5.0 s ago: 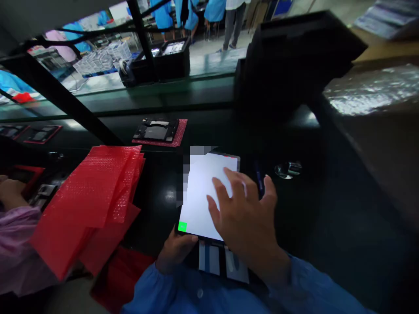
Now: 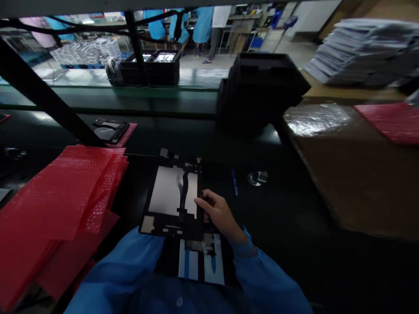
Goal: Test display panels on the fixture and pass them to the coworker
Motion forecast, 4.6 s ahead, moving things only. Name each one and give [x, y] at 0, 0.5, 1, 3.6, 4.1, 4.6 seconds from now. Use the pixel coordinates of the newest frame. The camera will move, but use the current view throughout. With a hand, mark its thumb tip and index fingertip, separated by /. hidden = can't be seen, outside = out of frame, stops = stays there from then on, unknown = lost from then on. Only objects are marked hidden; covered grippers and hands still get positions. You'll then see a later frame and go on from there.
tablet display panel: [174, 195] [194, 184] [187, 179] [201, 191] [195, 165] [172, 135]
red bubble wrap sleeve: hidden hidden hidden [184, 179] [189, 175] [168, 139]
right hand: [197, 196]/[198, 201] [223, 181]/[226, 186] unknown

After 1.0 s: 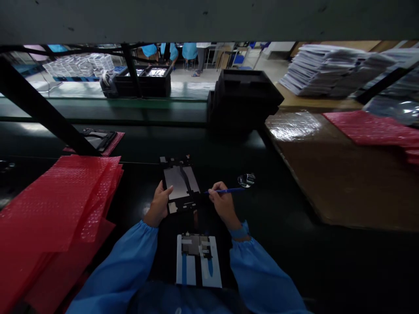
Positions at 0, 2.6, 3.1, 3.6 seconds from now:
tablet display panel: [181, 184] [193, 193] [188, 171] [165, 143]
red bubble wrap sleeve: hidden [178, 184] [182, 180] [162, 147]
left hand: [175, 186]/[171, 179] [170, 163]/[180, 170] [171, 157]/[172, 154] [168, 157]/[164, 150]

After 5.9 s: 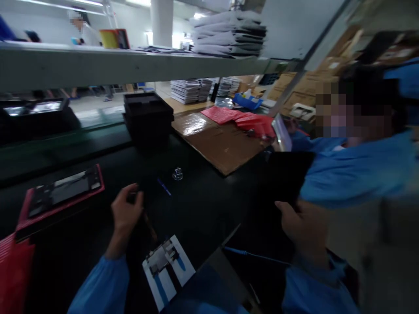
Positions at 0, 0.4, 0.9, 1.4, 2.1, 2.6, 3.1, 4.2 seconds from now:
tablet display panel: [285, 185] [122, 182] [110, 204] [139, 205] stops
orange ribbon cable: [151, 227] [148, 232] [144, 239] [147, 215] [144, 220] [142, 225] [145, 228] [145, 230]
left hand: [140, 193]/[136, 186] [154, 207]/[147, 200] [97, 215]/[92, 210] [129, 217]/[122, 209] [151, 220]/[141, 211] [141, 214]/[139, 217] [146, 214]/[148, 217] [145, 214]/[150, 220]
right hand: [276, 198]/[285, 214] [119, 207]/[128, 211] [144, 248]/[151, 249] [140, 218]/[145, 222] [138, 200]/[136, 192] [132, 200]/[133, 202] [141, 203]/[139, 209] [137, 215]/[141, 213]

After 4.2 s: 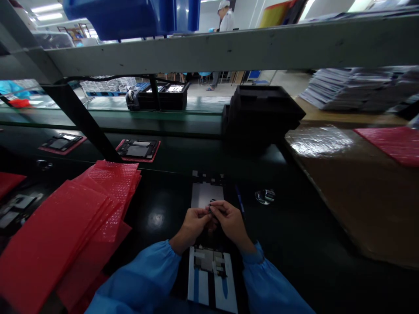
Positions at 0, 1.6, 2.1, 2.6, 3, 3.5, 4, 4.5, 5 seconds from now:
tablet display panel: [208, 199] hidden hidden [193, 199] [193, 194] [193, 189] [192, 184] [199, 187] [204, 195]
orange ribbon cable: [211, 226] hidden hidden hidden [205, 235] [205, 235] [205, 235] hidden hidden

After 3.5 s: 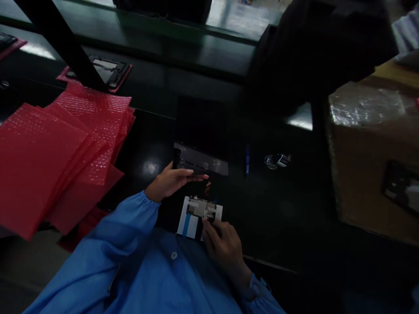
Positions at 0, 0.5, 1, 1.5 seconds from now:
tablet display panel: [202, 140] [202, 133] [210, 137] [216, 148]
left hand: [194, 170]/[199, 166] [193, 174]/[193, 163] [190, 184]/[191, 165] [196, 189]/[199, 169]
right hand: [208, 228]/[203, 219] [209, 227]/[201, 219] [207, 179]/[198, 163] [241, 148]/[250, 125]

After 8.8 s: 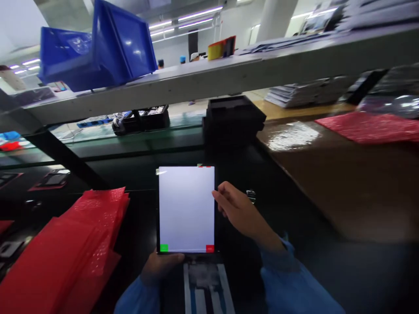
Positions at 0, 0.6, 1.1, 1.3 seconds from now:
left hand: [182, 255]/[187, 251] [185, 250]/[188, 242] [186, 258]/[186, 250] [185, 259]/[186, 250]
right hand: [212, 190]/[218, 199] [205, 188]/[212, 195] [203, 192]/[210, 195] [204, 193]/[211, 195]

